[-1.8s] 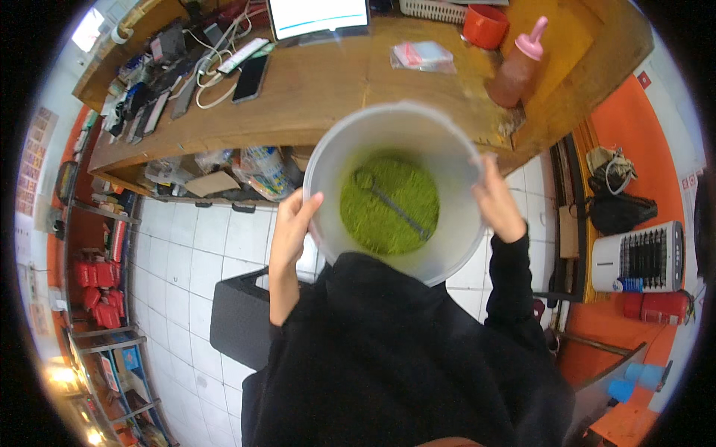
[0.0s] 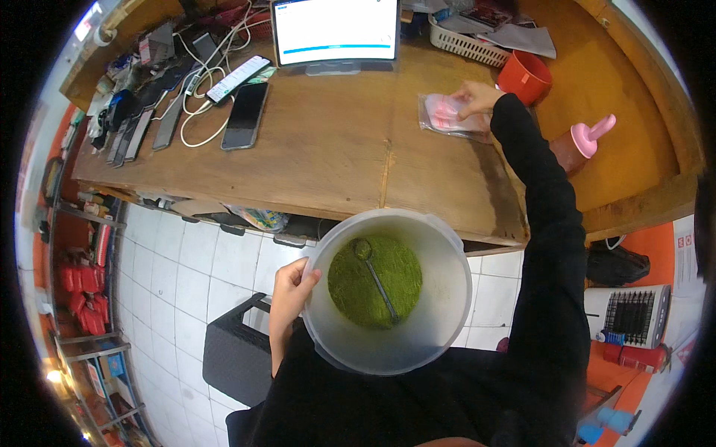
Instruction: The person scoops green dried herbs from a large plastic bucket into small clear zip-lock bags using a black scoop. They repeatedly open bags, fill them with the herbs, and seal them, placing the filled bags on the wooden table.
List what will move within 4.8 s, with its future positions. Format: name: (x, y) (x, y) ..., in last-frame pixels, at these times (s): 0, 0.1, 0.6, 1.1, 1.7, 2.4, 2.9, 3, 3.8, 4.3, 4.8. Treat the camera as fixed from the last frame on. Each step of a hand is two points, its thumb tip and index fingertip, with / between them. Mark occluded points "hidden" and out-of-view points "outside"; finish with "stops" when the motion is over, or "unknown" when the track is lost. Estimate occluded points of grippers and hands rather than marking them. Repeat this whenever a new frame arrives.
bundle of empty zip-lock bags: (444, 110) (444, 107) (450, 83) (354, 199) (332, 224) (346, 225) (291, 228) (312, 226) (355, 239) (340, 232) (358, 249)
small clear zip-lock bag: hidden hidden hidden hidden hidden (384, 222) (384, 202) (366, 217) (367, 239) (384, 246) (380, 233)
left hand: (317, 271)/(321, 273) (318, 271)/(321, 274) (319, 270)/(315, 269) (341, 191)/(342, 177) (345, 206)/(343, 170) (371, 228)/(370, 196) (327, 211)/(325, 205) (344, 211)/(341, 206) (366, 234)/(356, 238) (369, 230)/(361, 223) (371, 249)/(370, 216)
right hand: (461, 119)/(454, 103) (459, 114)/(453, 101) (461, 88)/(465, 83) (370, 196)/(358, 159) (365, 238)/(360, 228) (386, 222)/(399, 223) (394, 204)/(418, 211) (388, 210)/(409, 216) (370, 233)/(375, 228) (379, 228)/(375, 219) (384, 237)/(379, 215)

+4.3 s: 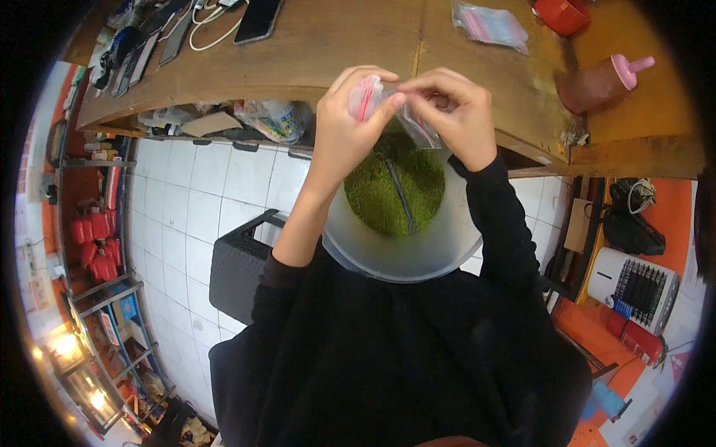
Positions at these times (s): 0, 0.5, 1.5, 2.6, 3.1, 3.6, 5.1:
black long-handled scoop: (398, 190) (398, 190) (415, 164) (461, 159) (492, 120) (420, 202) (420, 202)
bundle of empty zip-lock bags: (365, 98) (387, 110) (321, 140) (351, 146) (363, 150) (361, 159) (340, 156)
small clear zip-lock bag: (416, 121) (416, 93) (401, 118) (402, 145) (409, 138) (418, 141) outside
left hand: (400, 99)/(389, 93) (401, 118)/(404, 74) (374, 142)/(338, 102) (403, 159)/(379, 119) (406, 167)/(377, 116) (393, 162)/(370, 128) (370, 146)/(355, 139)
right hand: (411, 99)/(407, 88) (417, 108)/(412, 81) (422, 178)/(420, 173) (472, 182)/(473, 176) (510, 167)/(501, 131) (422, 149)/(417, 142) (379, 150)/(369, 125)

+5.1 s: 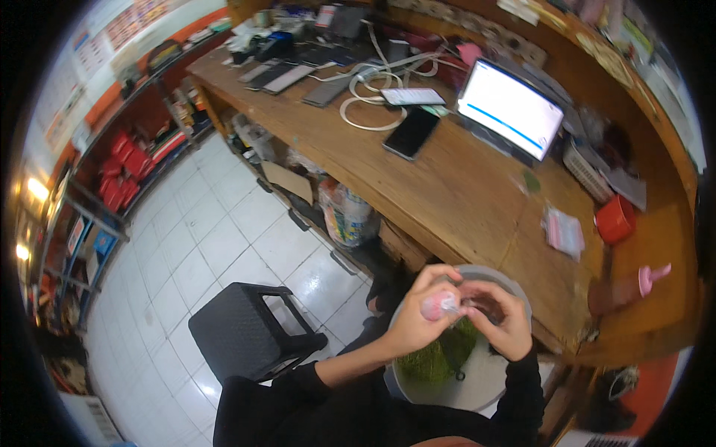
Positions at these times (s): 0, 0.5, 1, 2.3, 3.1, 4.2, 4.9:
black long-handled scoop: (453, 358) (453, 358) (453, 358) (453, 358) (453, 358) (439, 338) (426, 365)
bundle of empty zip-lock bags: (439, 304) (432, 299) (440, 309) (455, 319) (443, 309) (432, 302) (427, 301)
small clear zip-lock bag: (468, 304) (481, 307) (469, 294) (471, 298) (468, 331) (462, 296) (449, 294)
left hand: (464, 307)/(456, 297) (463, 315)/(460, 309) (466, 320)/(463, 313) (457, 323)/(456, 310) (457, 312)/(465, 305) (481, 313)/(458, 265) (469, 319)/(448, 259)
right hand: (468, 312)/(471, 292) (505, 303)/(507, 298) (468, 319)/(472, 315) (466, 317)/(468, 315) (470, 325)/(482, 304) (451, 344)/(453, 336) (443, 376)/(437, 374)

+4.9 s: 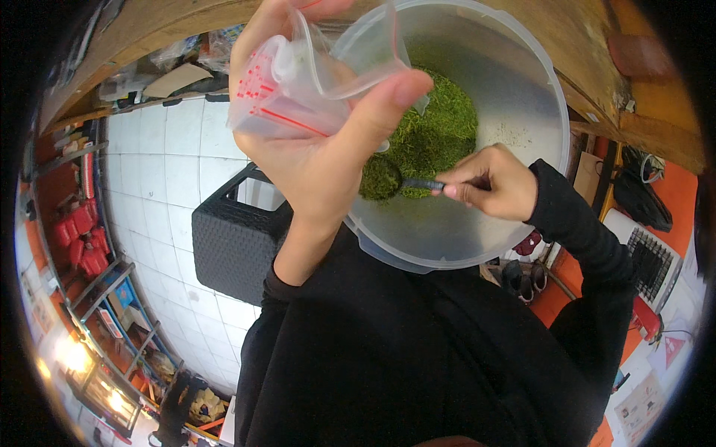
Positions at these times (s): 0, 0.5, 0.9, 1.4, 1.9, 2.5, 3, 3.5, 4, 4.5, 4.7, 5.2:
black long-handled scoop: (414, 182) (560, 82) (534, 94) (534, 94) hidden hidden hidden hidden hidden hidden hidden hidden
bundle of empty zip-lock bags: (280, 95) (409, 81) (420, 97) (370, 107) (372, 110) (355, 98) (354, 96) (385, 105) (384, 101) (429, 136) (379, 100) (436, 127)
small clear zip-lock bag: (356, 50) (458, 71) (468, 83) (451, 79) (484, 93) hidden hidden hidden hidden hidden hidden hidden
small clear zip-lock bag: hidden hidden hidden hidden hidden (438, 88) (461, 55) (426, 51) (431, 58) (471, 128) (453, 127) (476, 64)
left hand: (429, 86)/outside (472, 119)/(433, 37) (481, 137)/(449, 29) (417, 80)/(415, 69) (441, 103)/(425, 59) (431, 85)/(418, 63) (438, 96)/(420, 94) (442, 100)/(420, 105) (417, 95)/(408, 102) (452, 122)/(445, 99) (430, 90)/(424, 70) (437, 100)/(462, 35)
right hand: (447, 191)/(438, 188) (593, 138)/(587, 108) (581, 145)/(581, 100) (487, 88)/(509, 56) (495, 51)/(508, 17) (440, 103)/(474, 93) (470, 59)/(510, 47) (448, 101)/(450, 99) (427, 101)/(438, 88) (460, 84)/(452, 67) (463, 108)/(470, 64) (494, 68)/(489, 47)

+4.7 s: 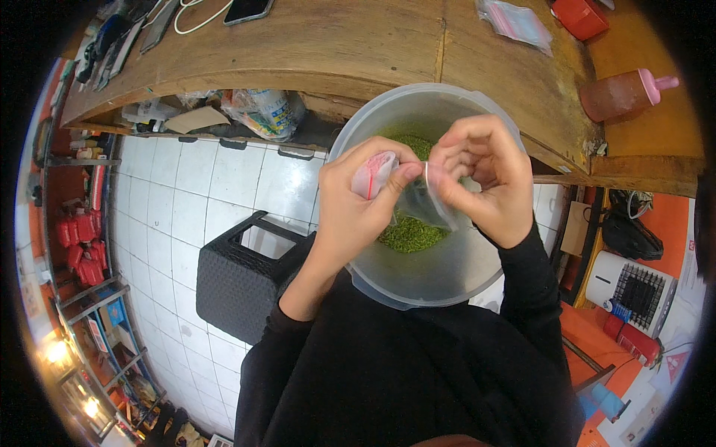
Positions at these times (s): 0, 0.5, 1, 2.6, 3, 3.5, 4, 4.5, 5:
black long-handled scoop: hidden hidden (417, 190) (511, 142) (417, 243) stops
bundle of empty zip-lock bags: (374, 175) (413, 196) (294, 178) (399, 166) (410, 191) (367, 189) (371, 170) (349, 172) (355, 177)
small clear zip-lock bag: (425, 196) (443, 146) (332, 125) (439, 153) (444, 170) (438, 176) (467, 88) outside outside
small clear zip-lock bag: hidden hidden hidden hidden hidden hidden hidden (412, 155) (427, 143)
left hand: (410, 168)/(406, 153) (416, 174)/(430, 129) (343, 144)/(287, 102) (447, 185)/(420, 126) (451, 202)/(429, 125) (415, 169)/(408, 165) (425, 177)/(391, 134) (407, 164)/(371, 151) (411, 170)/(404, 175)
right hand: (433, 181)/(438, 148) (455, 150)/(450, 135) (420, 231)/(428, 228) (553, 193)/(540, 156) (502, 196)/(496, 162) (460, 175)/(487, 136) (478, 98)/(494, 60) (432, 171)/(441, 164) (469, 122)/(484, 120)

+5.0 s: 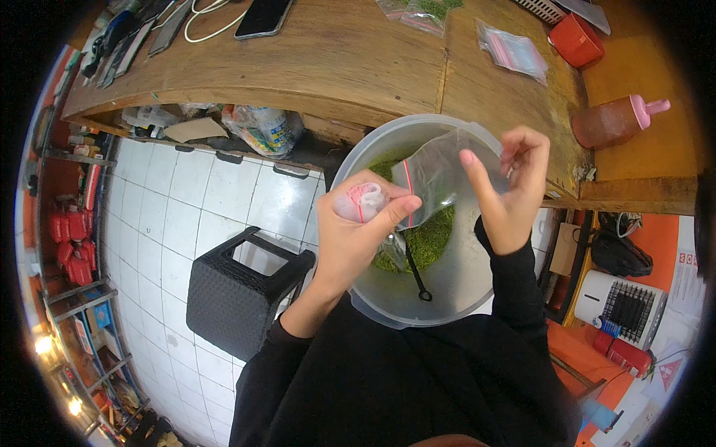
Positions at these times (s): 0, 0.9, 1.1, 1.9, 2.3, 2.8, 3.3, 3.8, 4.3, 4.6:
black long-handled scoop: (414, 266) (414, 266) (414, 266) (414, 266) (428, 226) (406, 259) (408, 274) (496, 182) (527, 183) (434, 225)
bundle of empty zip-lock bags: (361, 202) (395, 225) (401, 229) (352, 203) (336, 214) (327, 209) (333, 214) (391, 194) (394, 203) (397, 211)
small clear zip-lock bag: (431, 173) (404, 181) (419, 187) (398, 178) (374, 182) (364, 181) (366, 185) (425, 179) stops
left hand: (415, 198)/(407, 202) (414, 221)/(403, 212) (426, 225)/(419, 210) (412, 192)/(377, 141) (427, 196)/(348, 134) (411, 189)/(341, 125) (417, 210)/(328, 127) (436, 206)/(412, 152) stops
right hand: (470, 154)/(483, 152) (429, 203)/(431, 186) (436, 206)/(435, 178) (442, 195)/(443, 189) (433, 243)/(433, 231) (428, 264)/(422, 260) (439, 275)/(433, 265) (532, 213)/(525, 191) (552, 233)/(543, 195) (454, 207)/(455, 190)

